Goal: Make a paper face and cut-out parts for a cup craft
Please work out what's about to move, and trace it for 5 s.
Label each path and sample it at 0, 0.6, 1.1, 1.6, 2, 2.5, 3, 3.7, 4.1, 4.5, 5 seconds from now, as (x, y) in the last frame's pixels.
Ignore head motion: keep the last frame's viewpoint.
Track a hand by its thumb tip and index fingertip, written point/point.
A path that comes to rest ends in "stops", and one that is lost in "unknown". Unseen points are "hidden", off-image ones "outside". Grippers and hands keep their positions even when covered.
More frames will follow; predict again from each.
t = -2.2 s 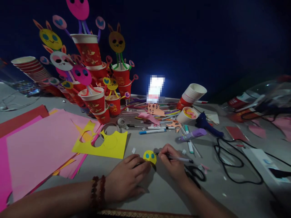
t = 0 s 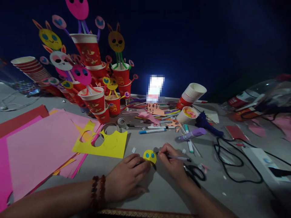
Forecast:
black gel pen: (174, 157) (175, 157) (178, 152) (171, 165) stops
right hand: (160, 152)/(162, 157) (162, 151)/(163, 156) (162, 148)/(164, 149) (159, 160)/(161, 166) (158, 160)/(159, 166) (158, 160)/(158, 165) (158, 159)/(159, 165) (158, 160)/(159, 165) (159, 160)/(160, 165) stops

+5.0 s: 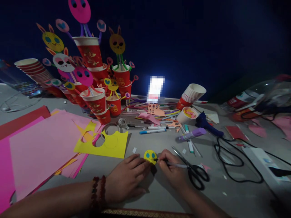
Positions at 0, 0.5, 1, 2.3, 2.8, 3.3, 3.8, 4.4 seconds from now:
black gel pen: (173, 163) (173, 164) (174, 164) (175, 163) (179, 160) (178, 163) (192, 173) (197, 173)
left hand: (148, 194)/(152, 168) (148, 195)/(154, 169) (148, 195)/(153, 169) (148, 195)/(153, 169) (147, 195)/(153, 169) (146, 192)/(153, 171) (142, 177)/(145, 180) (139, 142)/(141, 140)
right hand: (161, 159)/(162, 166) (160, 159)/(161, 164) (161, 159)/(162, 164) (162, 157)/(163, 162) (166, 151)/(166, 151) (163, 155)/(162, 156) (188, 165)/(177, 157) (184, 164)/(180, 163)

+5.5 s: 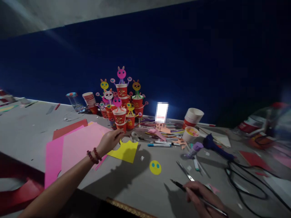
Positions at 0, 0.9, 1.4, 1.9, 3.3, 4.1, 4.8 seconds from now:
black gel pen: (198, 198) (184, 192) (182, 191) (190, 192) (165, 153) (164, 149) (164, 149)
left hand: (123, 134)/(124, 135) (134, 133)/(136, 132) (138, 137)/(140, 135) (143, 136)/(145, 136) (154, 154)/(151, 154) (142, 155)/(143, 157) (146, 170)/(146, 172)
right hand: (187, 188)/(185, 192) (185, 193)/(172, 179) (186, 197)/(170, 179) (185, 188)/(177, 177) (176, 169)/(163, 163) (183, 174)/(180, 174) (170, 171)/(168, 174)

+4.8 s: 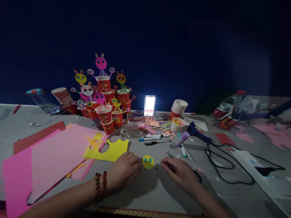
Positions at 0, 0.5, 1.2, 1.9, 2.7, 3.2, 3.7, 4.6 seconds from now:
white acrylic marker: (154, 136) (154, 136) (155, 135) (162, 155) (210, 154) (163, 155) (161, 158) (160, 158)
left hand: (140, 168)/(140, 170) (143, 164)/(145, 164) (147, 135)/(149, 136) (155, 168)/(152, 166) (137, 162)/(132, 172) (142, 179)/(146, 171) stops
right hand: (163, 164)/(161, 167) (161, 163)/(159, 165) (159, 159)/(157, 160) (163, 153)/(159, 148) (192, 151)/(192, 152) (153, 156)/(153, 156) (152, 158)/(153, 164) (151, 158)/(153, 164)

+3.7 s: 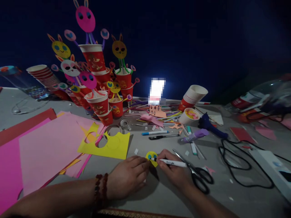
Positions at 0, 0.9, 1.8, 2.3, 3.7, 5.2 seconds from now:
right hand: (159, 158)/(159, 165) (157, 158)/(158, 165) (156, 159)/(158, 164) (157, 158)/(159, 165) (158, 157)/(159, 164) (163, 158)/(165, 164)

